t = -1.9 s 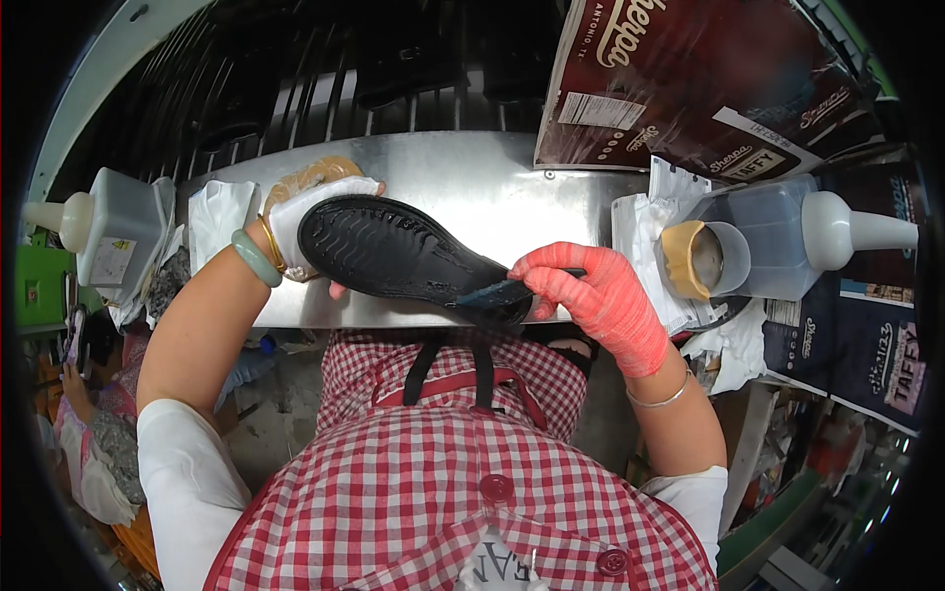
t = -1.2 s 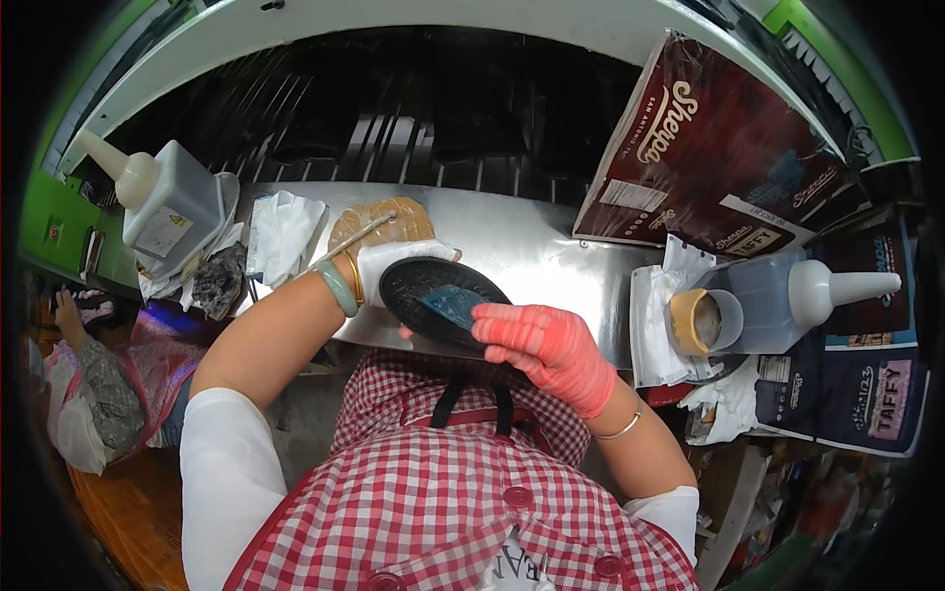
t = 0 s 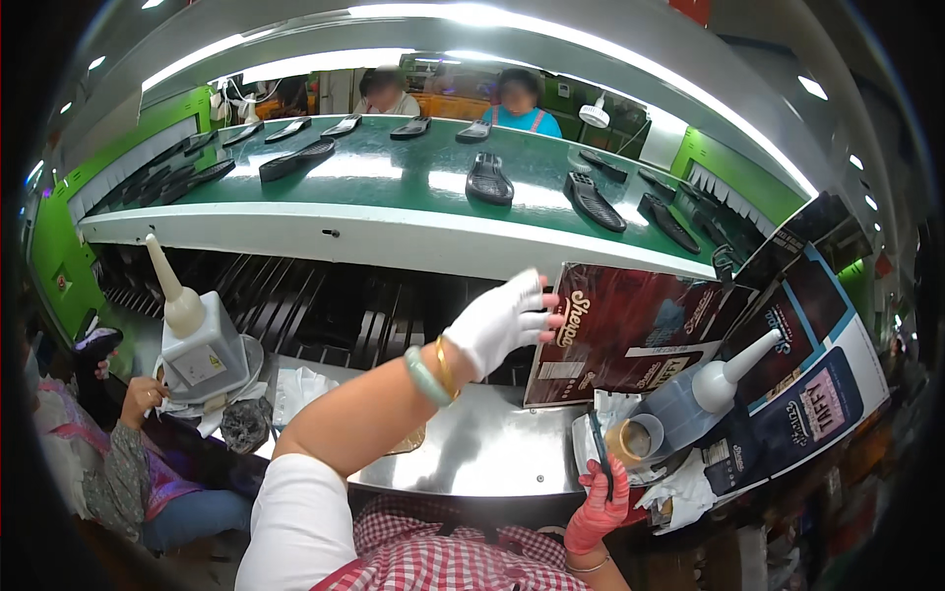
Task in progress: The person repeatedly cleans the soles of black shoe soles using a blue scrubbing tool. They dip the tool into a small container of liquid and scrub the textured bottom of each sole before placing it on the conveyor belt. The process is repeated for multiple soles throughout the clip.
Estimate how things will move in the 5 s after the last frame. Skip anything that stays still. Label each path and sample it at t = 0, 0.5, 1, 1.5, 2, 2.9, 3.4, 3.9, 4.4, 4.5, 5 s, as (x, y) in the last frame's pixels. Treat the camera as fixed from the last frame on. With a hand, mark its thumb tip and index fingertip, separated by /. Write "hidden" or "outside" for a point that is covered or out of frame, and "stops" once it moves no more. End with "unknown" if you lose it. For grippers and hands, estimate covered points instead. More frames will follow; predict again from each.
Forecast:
blue scrubbing tool: (600, 446) (543, 438) (541, 445) (570, 443) (666, 442) (650, 442) (647, 446) (557, 460) (530, 465) (524, 466) (510, 480)
black shoe sole: (298, 160) (298, 157) (299, 146) (357, 187) (479, 452) (510, 456) (517, 456) (506, 452) (502, 446) (499, 439) (493, 427)
left hand: (521, 266)/(537, 268) (283, 184)/(266, 161) (276, 176)/(266, 171) (289, 262)/(280, 253) (416, 492)/(409, 462) (475, 456)/(504, 476) (479, 452)/(508, 469) (446, 441)/(501, 465) (443, 437)/(498, 449) (441, 433)/(494, 439) (438, 419)/(493, 425)
right hand: (600, 479)/(613, 462) (544, 474)/(549, 461) (545, 483)/(549, 468) (573, 480)/(581, 461) (682, 444)/(681, 439) (668, 437)/(663, 435) (669, 439)/(663, 439) (589, 450)/(577, 447) (560, 454)/(548, 453) (552, 458)/(542, 457) (537, 475)/(528, 471)

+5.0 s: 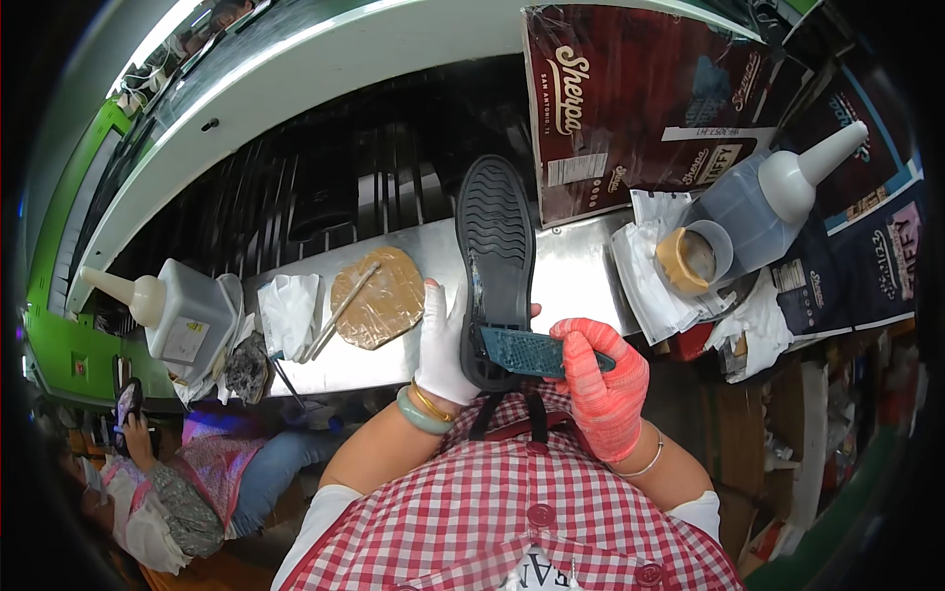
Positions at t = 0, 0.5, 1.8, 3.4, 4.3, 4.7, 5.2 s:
blue scrubbing tool: (532, 353) (531, 380) (462, 381) (714, 268) (531, 325) (538, 317) (584, 262)
black shoe sole: (496, 273) (506, 282) (485, 400) (479, 320) (484, 277) (496, 279) (500, 300)
left hand: (421, 281)/(501, 267) (424, 281)/(512, 275) (475, 298)/(540, 353) (423, 349)/(475, 348) (436, 336)/(495, 302) (457, 346)/(501, 311) (467, 388)/(515, 348)
right hand: (569, 340)/(556, 333) (562, 371)/(555, 358) (450, 358)/(457, 362) (735, 257)/(728, 258) (586, 303)/(559, 298) (586, 306)/(564, 293) (637, 252)/(609, 242)

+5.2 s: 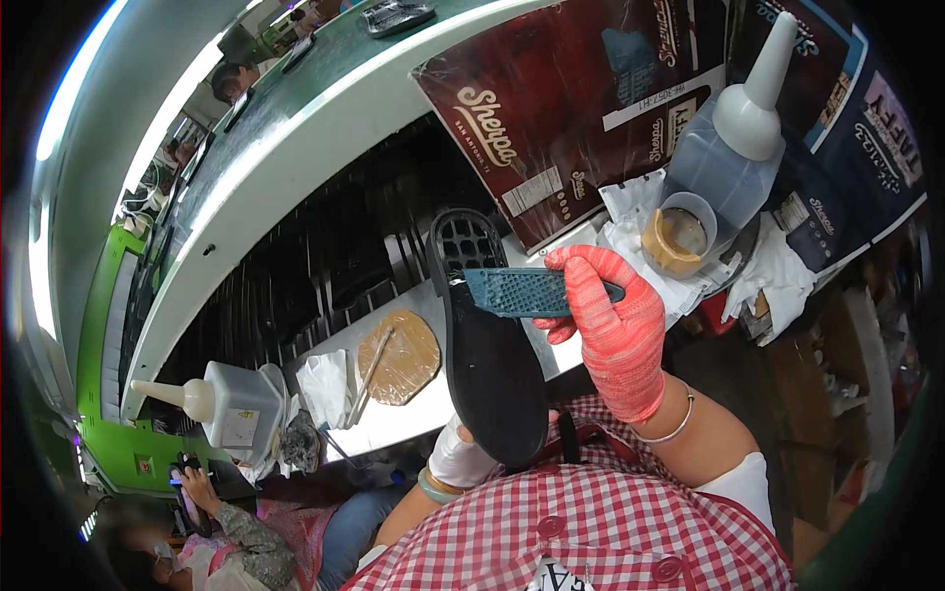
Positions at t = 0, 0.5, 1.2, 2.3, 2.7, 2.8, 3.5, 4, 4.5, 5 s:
blue scrubbing tool: (527, 291) (536, 300) (506, 394) (410, 389) (431, 375) (437, 373) (482, 361) (536, 371) (432, 374) (511, 338)
black shoe sole: (486, 340) (497, 342) (498, 330) (479, 389) (483, 375) (484, 376) (473, 378) (475, 382) (463, 378) (495, 373)
left hand: (464, 426)/(519, 378) (472, 426)/(528, 378) (434, 378)/(493, 350) (431, 370)/(459, 382) (422, 344)/(455, 372) (421, 342)/(453, 373) (407, 331)/(433, 373) (399, 335)/(426, 369) (421, 335)/(451, 377) (423, 364)/(454, 388)
right hand: (575, 265)/(551, 263) (575, 261)/(554, 270) (527, 366)/(518, 368) (412, 365)/(418, 368) (435, 348)/(441, 353) (440, 345)/(446, 352) (488, 336)/(488, 343) (553, 351)/(548, 355) (476, 396)/(458, 382) (575, 352)/(566, 328)

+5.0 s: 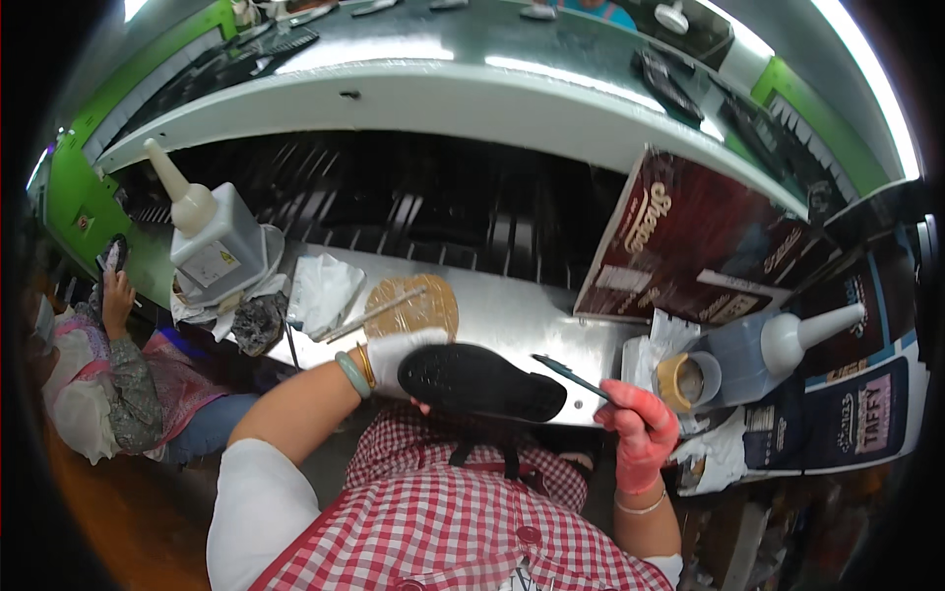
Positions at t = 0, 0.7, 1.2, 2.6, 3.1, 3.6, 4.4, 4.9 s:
blue scrubbing tool: (570, 375) (659, 365) (664, 374) (705, 391) (677, 397) (602, 382) (566, 411) (545, 418)
black shoe sole: (480, 383) (525, 41) stops
black shoe sole: (275, 52) (275, 52) (275, 52) (526, 376) (559, 366) (564, 363) (559, 340) (553, 370)
left hand: (447, 338)/(457, 375) (494, 59)/(537, 83) (273, 75)/(242, 62) (489, 363)/(519, 381) (514, 342)/(550, 362) (500, 341)/(553, 362) (498, 317)/(558, 329) (500, 323)/(561, 356)
right hand: (613, 414)/(612, 394) (667, 410)/(681, 386) (668, 417)/(679, 398) (727, 390)/(718, 388) (718, 404)/(704, 400) (640, 378)/(623, 373) (596, 410)/(586, 401) (580, 405)/(564, 400)

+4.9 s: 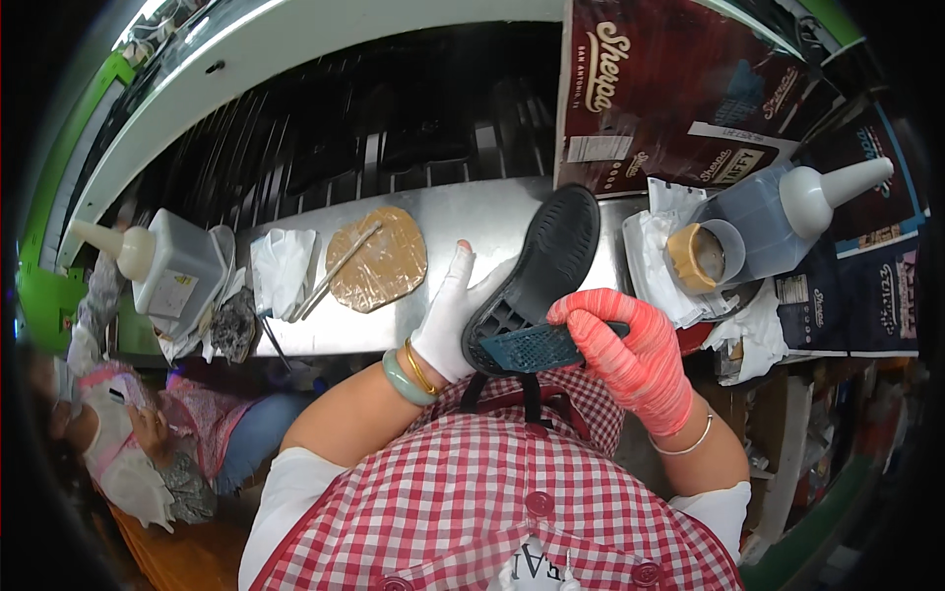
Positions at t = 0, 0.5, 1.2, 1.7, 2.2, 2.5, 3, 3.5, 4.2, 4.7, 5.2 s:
blue scrubbing tool: (534, 347) (495, 362) (535, 371) (730, 264) (724, 267) (705, 277) (551, 297) (583, 266) (571, 290) (541, 326) (513, 358)
black shoe sole: (537, 279) (522, 359) (519, 360) (430, 218) (475, 286) (486, 281) (492, 253) (496, 267) (502, 275) (504, 269) (508, 277)
left hand: (458, 239)/(546, 257) (487, 249)/(556, 305) (487, 263)/(533, 351) (394, 252)/(436, 217) (417, 301)/(468, 308) (427, 302)/(481, 304) (447, 319)/(503, 282) (463, 362)/(513, 303) (462, 355)/(515, 309) (449, 318)/(502, 294) (447, 314)/(505, 289)
right hand: (575, 322)/(555, 318) (504, 331)/(500, 331) (583, 349)/(570, 344) (764, 269)/(755, 261) (747, 261)/(739, 259) (748, 274)/(732, 270) (605, 286)/(578, 271) (630, 265)/(610, 248) (615, 278)/(595, 271) (578, 314)/(562, 307) (544, 360)/(535, 345)

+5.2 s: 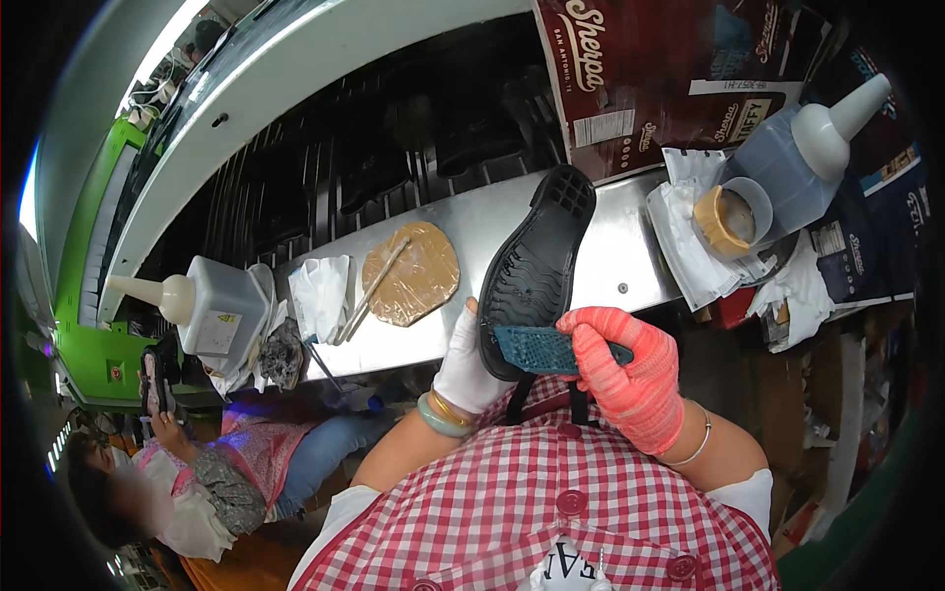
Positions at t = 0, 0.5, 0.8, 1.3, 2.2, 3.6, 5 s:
blue scrubbing tool: (543, 350) (511, 357) (485, 340) (465, 292) (543, 290) (557, 298) (664, 214)
black shoe sole: (534, 272) (534, 294) (517, 317) (496, 296) (502, 287) (506, 305) outside
left hand: (475, 316)/(531, 284) (466, 295)/(526, 287) (471, 284)/(527, 313) (464, 250)/(497, 294) (459, 234)/(479, 288) (457, 264)/(492, 302) (178, 138)/(154, 154)
right hand: (575, 348)/(564, 335) (541, 340)/(530, 333) (503, 314)/(499, 317) (481, 263)/(479, 272) (569, 261)/(560, 269) (614, 329)/(608, 298) (658, 284)/(669, 267)

